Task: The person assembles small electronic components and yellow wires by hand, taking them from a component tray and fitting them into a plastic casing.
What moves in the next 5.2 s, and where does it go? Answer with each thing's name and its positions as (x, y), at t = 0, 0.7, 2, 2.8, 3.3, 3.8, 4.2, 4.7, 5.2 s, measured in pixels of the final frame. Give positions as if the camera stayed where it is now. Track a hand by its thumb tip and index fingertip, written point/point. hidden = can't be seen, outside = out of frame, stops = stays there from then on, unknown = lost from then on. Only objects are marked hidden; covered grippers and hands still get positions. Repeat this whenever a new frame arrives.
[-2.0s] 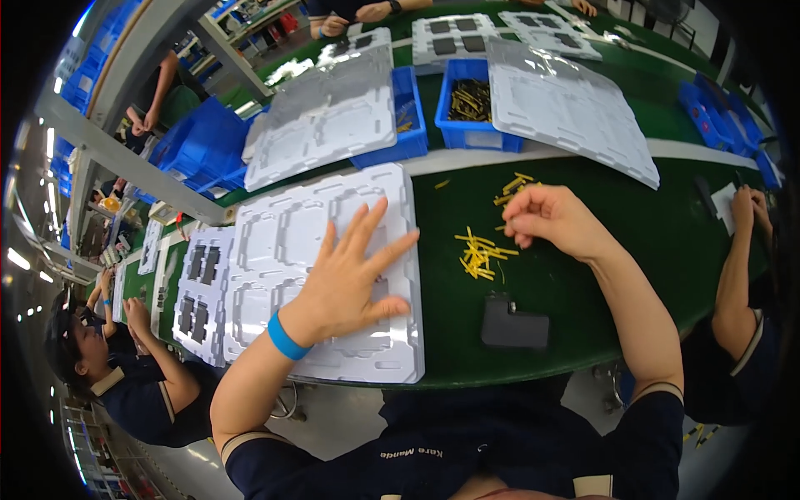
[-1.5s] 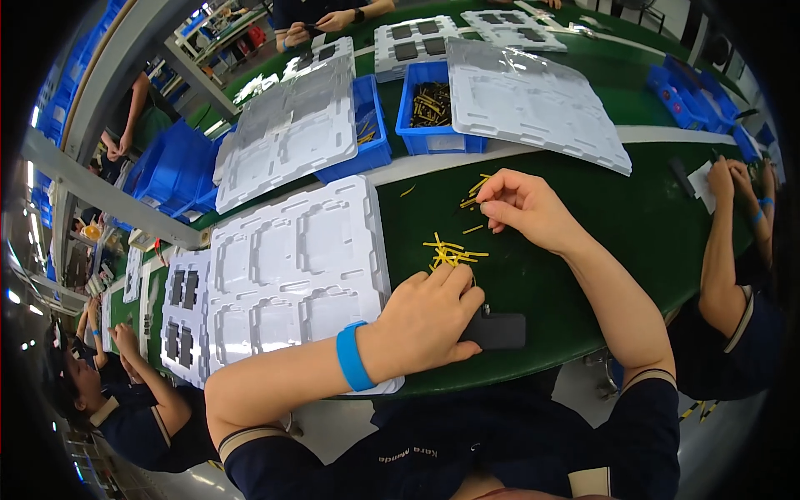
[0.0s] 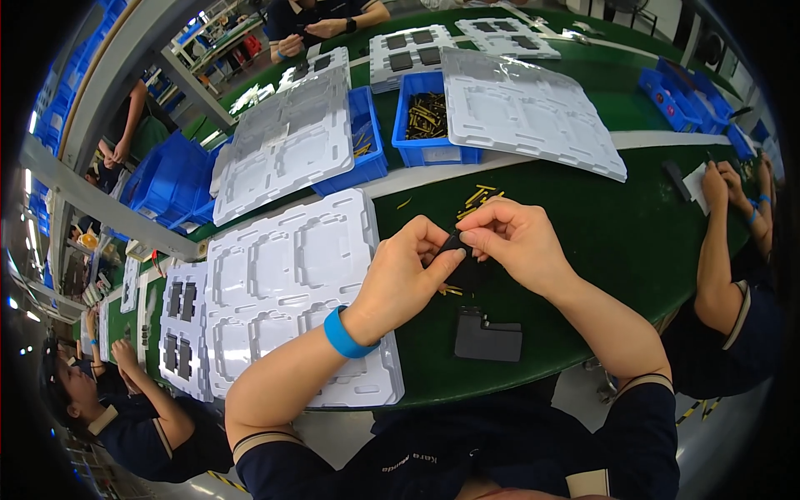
black L-shaped plastic casing: (460, 260) (460, 270) (455, 273) (455, 269) (435, 261) (316, 253) stops
left hand: (458, 252)/(443, 250) (459, 255)/(443, 253) (449, 252)/(446, 233) (449, 248)/(444, 218) (414, 221)/(419, 195) (320, 228)/(314, 223) (322, 228)/(311, 225) (452, 264)/(450, 252) (446, 267)/(434, 266)
right hand: (466, 236)/(461, 230) (463, 240)/(463, 238) (461, 232)/(462, 242) (465, 232)/(464, 237) (473, 222)/(470, 217) (477, 230)/(482, 225) (478, 223)/(473, 219) (472, 248)/(470, 237) (473, 247)/(469, 239)

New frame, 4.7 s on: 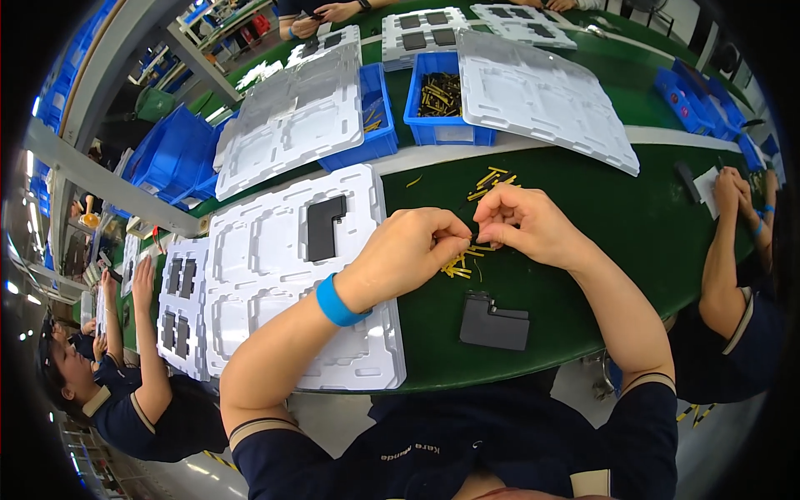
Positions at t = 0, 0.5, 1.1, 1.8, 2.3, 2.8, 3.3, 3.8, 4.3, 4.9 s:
black L-shaped plastic casing: (492, 325) (492, 325) (492, 319) (474, 245) (473, 252) (471, 256) (469, 270) (339, 194) (255, 246) (268, 242)
left hand: (462, 245)/(461, 234) (455, 248)/(443, 247) (465, 328)/(476, 282) (464, 235)/(454, 229) (466, 237)/(456, 232) (458, 228)/(457, 223) (463, 237)/(460, 234) (316, 172)/(327, 155) (257, 220)/(254, 224) (273, 203)/(263, 204)
right hand: (484, 230)/(482, 219) (485, 230)/(481, 220) (493, 200)/(486, 193) (481, 218)/(473, 213) (477, 221)/(476, 222) (487, 217)/(472, 215) (485, 233)/(486, 220) (515, 193)/(518, 186) (516, 180)/(522, 177) (531, 184)/(531, 184)

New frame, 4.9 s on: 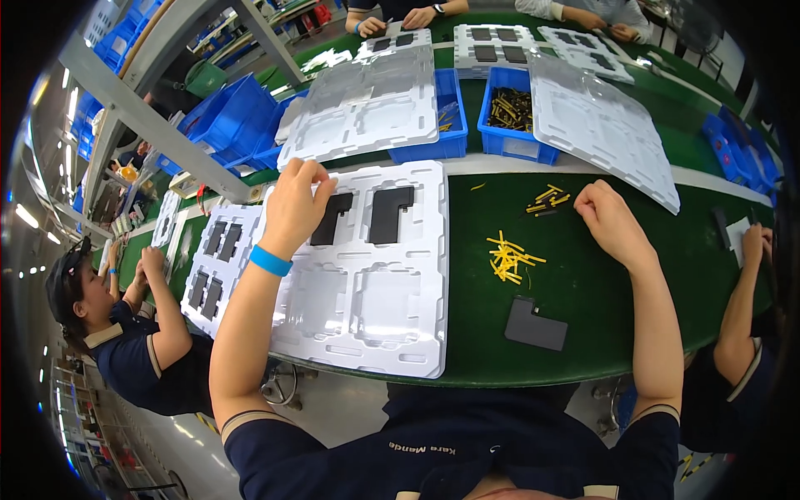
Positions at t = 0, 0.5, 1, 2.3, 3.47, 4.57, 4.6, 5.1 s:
black L-shaped plastic casing: (534, 327) (534, 327) (534, 327) (535, 261) (532, 266) (519, 252) (514, 240) (274, 214)
left hand: (338, 182)/(328, 182) (520, 245)/(511, 238) (521, 236)/(516, 234) (520, 252)/(518, 237) (522, 243)/(512, 236) (510, 216)/(511, 208) (504, 208)/(505, 198) (278, 189)/(273, 185)
right hand: (583, 208)/(583, 208) (567, 208)/(565, 207) (542, 229)/(547, 222) (548, 218)/(543, 210) (534, 235)/(536, 237) (546, 227)/(546, 218) (550, 220)/(549, 210) (551, 211)/(557, 212)

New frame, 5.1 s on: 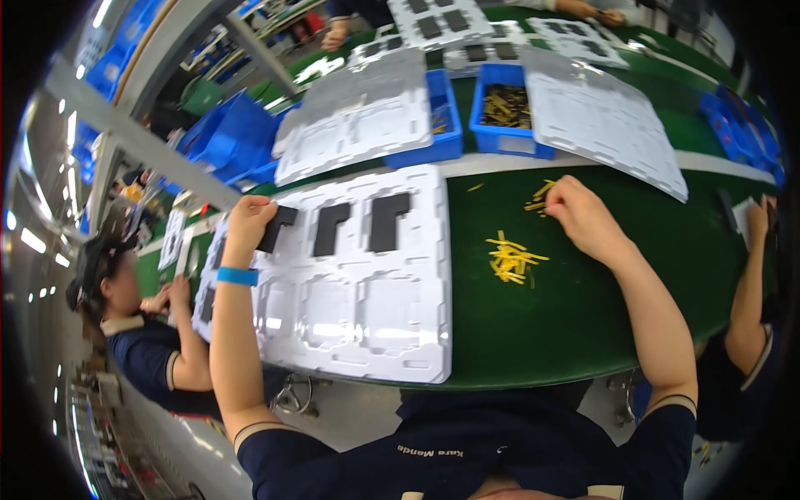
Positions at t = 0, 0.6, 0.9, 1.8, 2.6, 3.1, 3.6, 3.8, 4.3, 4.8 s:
stack of black plastic casings: hidden (727, 210) (727, 210) (727, 210) (727, 210) (727, 210) (724, 207) (723, 206) (689, 242) (549, 327)
left hand: (276, 203)/(272, 199) (280, 216)/(268, 216) (272, 218)/(261, 215) (501, 235)/(500, 224) (511, 236)/(507, 239) (501, 236)/(493, 239) (509, 244)/(494, 246) (511, 248)/(496, 249) (522, 267)/(512, 261) (528, 341)/(542, 273)
right hand: (552, 207)/(557, 207) (548, 205)/(544, 207) (550, 203)/(546, 209) (542, 224)/(533, 213) (535, 239)/(530, 233) (592, 170)/(586, 152) (709, 166)/(710, 166) (728, 195)/(729, 198) (697, 237)/(695, 242) (558, 308)/(558, 305)

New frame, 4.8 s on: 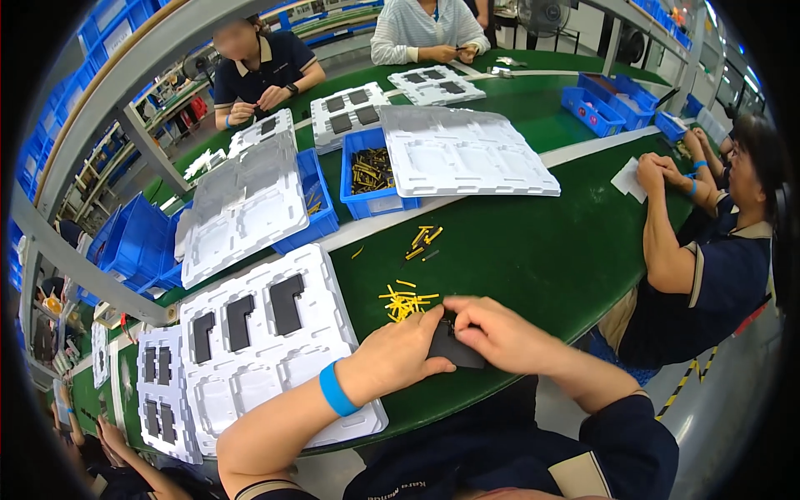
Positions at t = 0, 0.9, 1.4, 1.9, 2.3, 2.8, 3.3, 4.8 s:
black L-shaped plastic casing: (450, 344) (416, 294) (411, 286) (414, 287) (415, 291) (407, 288) (407, 286) (403, 291)
left hand: (449, 369)/(439, 308) (399, 275)/(397, 267) (404, 273)/(388, 267) (403, 277)/(389, 268) (407, 276)/(392, 270) (401, 271)/(392, 260) stops
right hand: (464, 331)/(463, 329) (418, 245)/(407, 241) (416, 253)/(411, 250) unknown

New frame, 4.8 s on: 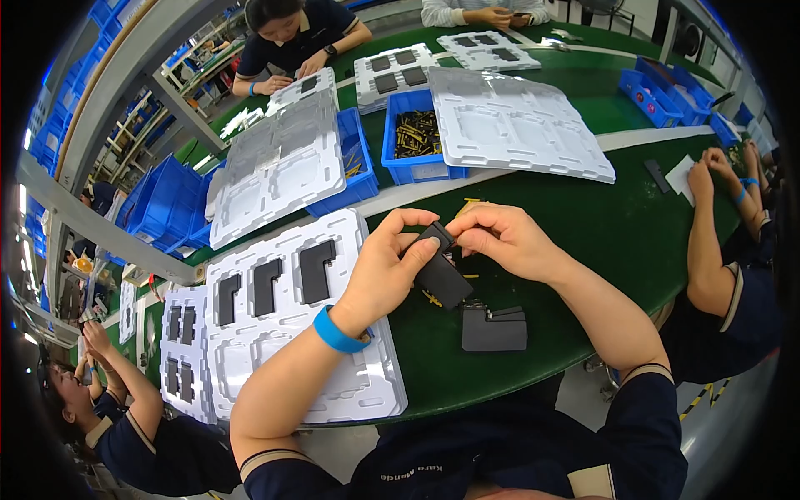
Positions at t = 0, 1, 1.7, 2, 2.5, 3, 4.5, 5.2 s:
black L-shaped plastic casing: (441, 270) (256, 335) (232, 371) stops
black L-shaped plastic casing: (492, 332) (492, 332) (492, 332) (492, 332) (492, 332) (492, 332) (475, 279) (462, 265)
left hand: (436, 243)/(432, 227) (250, 320)/(254, 294) (224, 353)/(219, 349) (229, 353)/(212, 337) (376, 294)/(373, 275) (439, 251)/(436, 248) (461, 274)/(458, 262) (447, 251)/(437, 245)
right hand: (457, 238)/(451, 238) (472, 236)/(477, 228) (477, 219)/(469, 215) (468, 231)/(463, 229) (453, 253)/(448, 246) (460, 249)/(456, 241) (470, 219)/(463, 210) (462, 237)/(456, 232)

